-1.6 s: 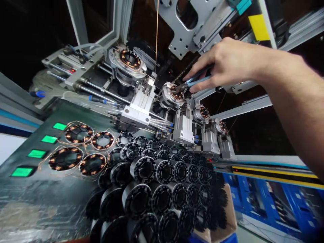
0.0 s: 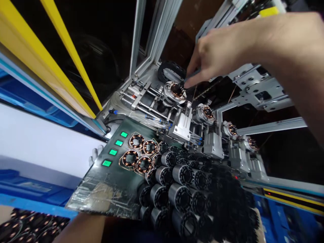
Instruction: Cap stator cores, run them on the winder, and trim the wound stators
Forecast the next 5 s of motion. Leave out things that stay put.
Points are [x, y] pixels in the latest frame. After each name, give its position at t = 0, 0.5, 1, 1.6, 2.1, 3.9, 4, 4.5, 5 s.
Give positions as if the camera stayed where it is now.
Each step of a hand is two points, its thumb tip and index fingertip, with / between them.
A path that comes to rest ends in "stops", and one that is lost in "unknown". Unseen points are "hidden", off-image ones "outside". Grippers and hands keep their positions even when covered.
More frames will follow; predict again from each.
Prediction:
blue-handled wire cutters: [192, 76] outside [231, 236] [235, 228] [231, 226] stops
copper-wound stator: [177, 90] [177, 90] [177, 90] [177, 90] [181, 91] [108, 180] [124, 172] [122, 174] [122, 174]
copper-wound stator: [207, 112] [207, 112] [207, 112] [207, 112] [207, 112] [134, 187] [138, 184] stops
right hand: [187, 88]/[193, 75] outside outside outside/[262, 237] [229, 132]/[230, 122] [136, 235]/[140, 214] [202, 217]/[195, 192] [270, 160]/[270, 153] [264, 151]/[264, 146]

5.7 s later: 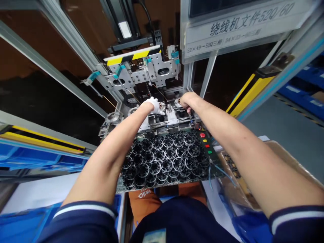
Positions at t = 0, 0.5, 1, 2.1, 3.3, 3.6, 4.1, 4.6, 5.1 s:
copper-wound stator: [160, 106] [88, 134] [101, 191] hidden [103, 184] stops
copper-wound stator: [180, 97] [179, 93] hidden hidden [113, 183] stops
black-capped steel stator core: hidden hidden hidden [98, 181] [106, 135] [108, 128] [50, 202] [43, 240] outside
black-capped steel stator core: hidden hidden hidden [128, 174] [135, 117] [139, 119] [100, 173] [75, 225] [88, 209]
left hand: [167, 118]/[158, 106] [94, 146]/[75, 134] [104, 196]/[101, 192] [117, 174]/[109, 168] unknown

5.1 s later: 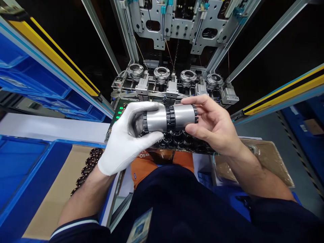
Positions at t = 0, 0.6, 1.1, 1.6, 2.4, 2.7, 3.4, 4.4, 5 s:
black-capped steel stator core: [156, 119] [133, 54] [133, 61] [135, 65] [139, 70] [138, 69] [136, 66] stops
black-capped steel stator core: [184, 115] [162, 57] [161, 63] [161, 64] [162, 67] [159, 72] [166, 70] stops
black-capped steel stator core: hidden hidden hidden hidden hidden hidden hidden [172, 78] [176, 64]
black-capped steel stator core: hidden hidden hidden hidden hidden hidden hidden [209, 82] [215, 72]
left hand: [168, 136]/[159, 104] [145, 57]/[134, 49] [141, 66]/[133, 59] unknown
right hand: [184, 130]/[184, 102] [158, 70]/[157, 53] [160, 77]/[159, 65] [153, 58]/[161, 60] [157, 73]/[161, 64] [158, 84]/[157, 70] [190, 136]/[190, 131] [202, 88]/[206, 78] [208, 80]/[214, 64]

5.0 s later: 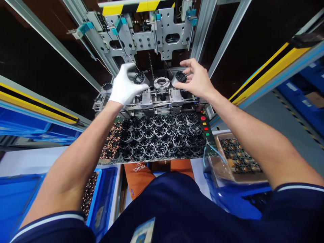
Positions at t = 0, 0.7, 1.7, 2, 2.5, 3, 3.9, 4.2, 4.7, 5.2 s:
black-capped steel stator core: [139, 79] [142, 93] [153, 120] [161, 71] [160, 76] [162, 76] [161, 78] [164, 81] stops
black-capped steel stator core: [180, 78] [179, 90] [180, 114] [189, 56] [191, 73] [189, 74] [187, 80] stops
left hand: [148, 87]/[136, 71] [150, 101]/[143, 89] [161, 136]/[151, 110] [166, 83]/[168, 58] [159, 84]/[160, 72] [162, 83]/[164, 71] [163, 83]/[161, 71] [166, 98]/[167, 77] [110, 98]/[110, 82] [120, 93]/[119, 79]
right hand: [175, 87]/[178, 70] [173, 98]/[177, 87] [183, 128]/[179, 95] [184, 70]/[190, 45] [185, 84]/[186, 73] [185, 84]/[185, 73] [183, 92]/[181, 76] [185, 89]/[183, 76] [188, 96]/[184, 75] [172, 87]/[170, 77]

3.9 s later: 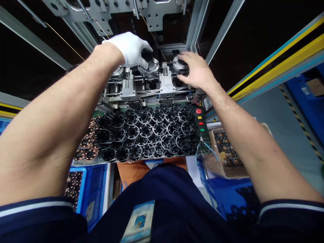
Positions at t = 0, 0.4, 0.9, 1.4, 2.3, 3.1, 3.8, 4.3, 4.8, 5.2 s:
copper-wound stator: [80, 154] [80, 154] [80, 154] [80, 154] [80, 154] [31, 193] [88, 203] [131, 210] [125, 194] [141, 198]
black-capped steel stator core: [148, 57] [152, 63] [148, 64] [148, 64] [148, 64] [148, 64] hidden hidden hidden hidden
left hand: [150, 65]/[147, 47] [154, 86]/[155, 57] [80, 85]/[77, 62] [93, 79]/[88, 59] [75, 167]/[66, 156] [40, 188]/[41, 182] unknown
right hand: [176, 79]/[173, 56] [178, 75]/[175, 55] [182, 85]/[178, 54] [161, 72]/[159, 57] [210, 116]/[210, 106] [197, 137]/[202, 131] [152, 211]/[134, 226] [143, 223]/[145, 225] [151, 220]/[151, 216] [151, 208]/[160, 218]

